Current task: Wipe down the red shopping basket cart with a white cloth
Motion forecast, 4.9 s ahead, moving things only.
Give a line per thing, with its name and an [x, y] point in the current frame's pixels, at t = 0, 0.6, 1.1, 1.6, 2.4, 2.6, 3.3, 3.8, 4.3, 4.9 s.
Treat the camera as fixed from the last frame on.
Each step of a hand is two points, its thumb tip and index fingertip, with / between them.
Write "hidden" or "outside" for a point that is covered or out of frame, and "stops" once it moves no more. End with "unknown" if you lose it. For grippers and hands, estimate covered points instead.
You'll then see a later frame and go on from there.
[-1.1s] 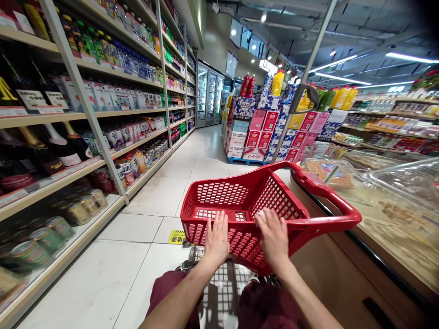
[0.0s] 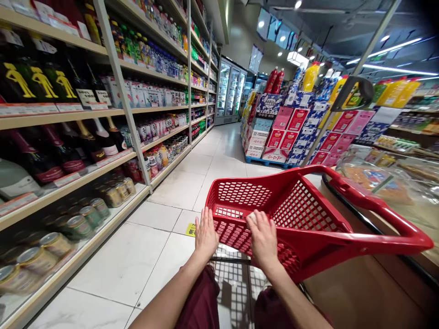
red shopping basket cart: [277, 215] [275, 215] [275, 215] [275, 216] [272, 216] [260, 214] [255, 210] [258, 201] [272, 208] [271, 207]
white cloth: [251, 218] [232, 215] [296, 221] [337, 225] [390, 220] [361, 227] [317, 199] [274, 212] [282, 247] [280, 239]
left hand: [211, 232]/[210, 210] [217, 232]/[219, 211] [247, 236]/[250, 215] [289, 246]/[297, 223] [289, 242]/[293, 223] [282, 235]/[281, 225] [237, 224]/[237, 213] [254, 248]/[249, 226] [255, 255]/[260, 233] [232, 243]/[243, 221]
right hand: [251, 228]/[242, 216] [242, 227]/[233, 217] [290, 233]/[279, 218] [364, 243]/[345, 223] [384, 232]/[363, 219] [375, 232]/[357, 222] [317, 207]/[306, 202] [274, 216]/[267, 216] [291, 256]/[278, 245] [274, 245]/[264, 232]

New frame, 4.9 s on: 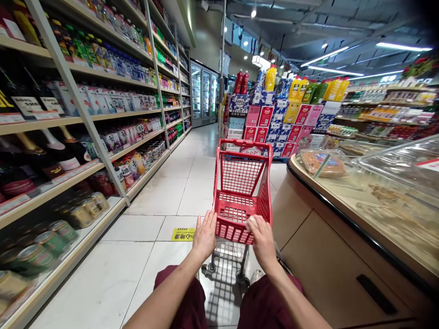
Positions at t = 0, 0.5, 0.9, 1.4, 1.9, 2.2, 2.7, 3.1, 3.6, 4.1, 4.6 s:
red shopping basket cart: [241, 196] [238, 192] [235, 190] [233, 189] [232, 189] [233, 188] [232, 191] [230, 199] [232, 199] stops
white cloth: [250, 223] [240, 216] [231, 216] [238, 223] [244, 226] [254, 232] [261, 212] [243, 223] [230, 224] [247, 227] [254, 228]
left hand: [210, 236]/[218, 214] [209, 232]/[221, 215] [210, 233]/[220, 215] [223, 226]/[229, 213] [221, 228]/[228, 214] [228, 229]/[233, 214] [218, 234]/[224, 216] [206, 237]/[214, 220] [217, 234]/[221, 219] [224, 238]/[230, 221] [219, 235]/[223, 215]
right hand: [246, 230]/[237, 219] [243, 224]/[235, 215] [240, 224]/[232, 215] [240, 238]/[230, 231] [246, 233]/[239, 227] [257, 233]/[250, 228] [261, 223]/[254, 216] [238, 229]/[234, 218] [241, 234]/[234, 224] [255, 233]/[246, 224] [255, 237]/[248, 226]

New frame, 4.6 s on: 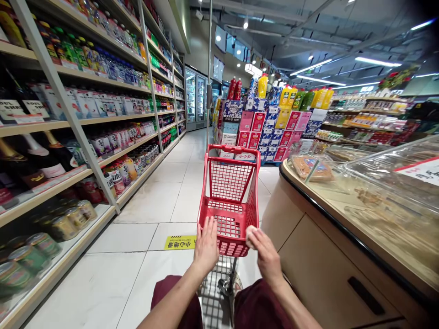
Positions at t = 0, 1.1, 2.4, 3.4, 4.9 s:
white cloth: [250, 236] [210, 233] [255, 240] [238, 233] [227, 229]
left hand: [215, 244]/[219, 223] [217, 234]/[220, 224] [244, 240]/[248, 230] [234, 235]/[239, 226] [228, 228]/[230, 223]
right hand: [251, 245]/[244, 234] [249, 245]/[249, 229] [257, 242]/[258, 226] [255, 238]/[256, 222] [243, 239]/[244, 223]

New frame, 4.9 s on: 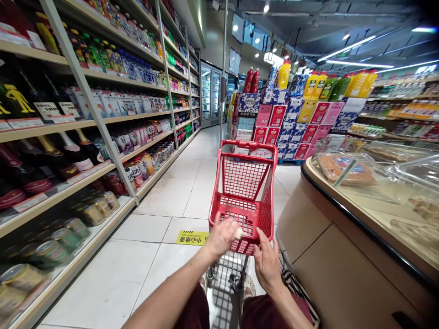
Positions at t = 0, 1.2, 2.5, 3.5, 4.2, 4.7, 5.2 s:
red shopping basket cart: [244, 201] [241, 204] [245, 204] [236, 211] [236, 220] [238, 217] [235, 214]
white cloth: [237, 233] [230, 227] [248, 217] hidden [213, 218] [207, 207] [204, 208]
left hand: [239, 233]/[241, 227] [233, 231]/[237, 225] [247, 220]/[253, 218] unknown
right hand: [256, 247]/[257, 229] [256, 244]/[259, 227] [275, 245]/[268, 236] [262, 231]/[263, 222] [255, 233]/[255, 222] [257, 231]/[257, 219] [212, 215]/[208, 201]

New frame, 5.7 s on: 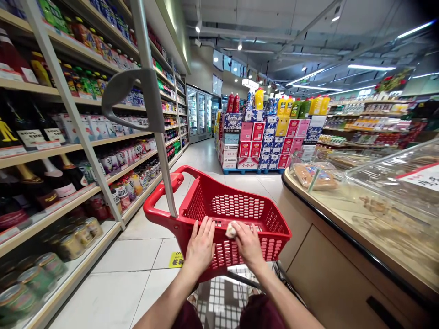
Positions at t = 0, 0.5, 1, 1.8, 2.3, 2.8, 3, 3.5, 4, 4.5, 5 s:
red shopping basket cart: [228, 224] [226, 222] [227, 224] [227, 223] [228, 222] [230, 224] [228, 224] [228, 226] [230, 231] [224, 242] [220, 245]
white cloth: [231, 230] [273, 230] [286, 234] [279, 234] [255, 234] [269, 233] [253, 230] [261, 235] [231, 232] [195, 229] [150, 157]
left hand: [216, 241]/[216, 222] [224, 242]/[225, 223] [225, 242]/[224, 223] [224, 242]/[224, 223] [224, 242]/[224, 224] [224, 244]/[224, 225] [224, 244]/[223, 225] [219, 247]/[222, 227] [220, 249]/[223, 228] [154, 236]/[160, 214] [153, 236]/[163, 215]
right hand: [244, 236]/[236, 225] [277, 240]/[268, 227] [279, 240]/[271, 226] [279, 238]/[272, 227] [269, 239]/[261, 227] [266, 238]/[261, 226] [263, 236]/[259, 223] [268, 243]/[260, 231] unknown

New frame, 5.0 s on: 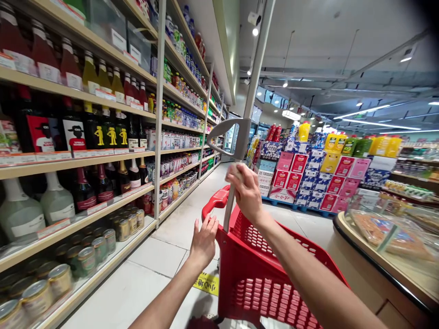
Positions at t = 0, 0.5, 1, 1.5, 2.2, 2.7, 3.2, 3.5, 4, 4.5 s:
red shopping basket cart: [271, 271] [276, 271] [278, 266] [282, 261] [280, 254] [280, 254] [280, 254] [280, 254] [280, 254] [280, 259]
white cloth: [233, 173] [225, 226] [233, 269] [250, 269] [285, 286] [310, 304] [354, 300] outside [318, 293] [299, 306]
left hand: [209, 239]/[219, 222] [208, 240]/[219, 223] [207, 240]/[220, 222] [222, 249]/[230, 229] [272, 297]/[282, 274] [312, 301]/[318, 307] [313, 328]/[307, 309] [302, 323]/[306, 305] [293, 305]/[306, 290] [268, 295]/[278, 277]
right hand: [236, 195]/[227, 187] [227, 234]/[219, 227] [229, 268]/[223, 264] [255, 273]/[246, 267] [298, 315]/[281, 299] [317, 318]/[315, 301] [361, 320]/[349, 299] outside/[335, 327] [331, 315]/[320, 302] [306, 307]/[294, 297]

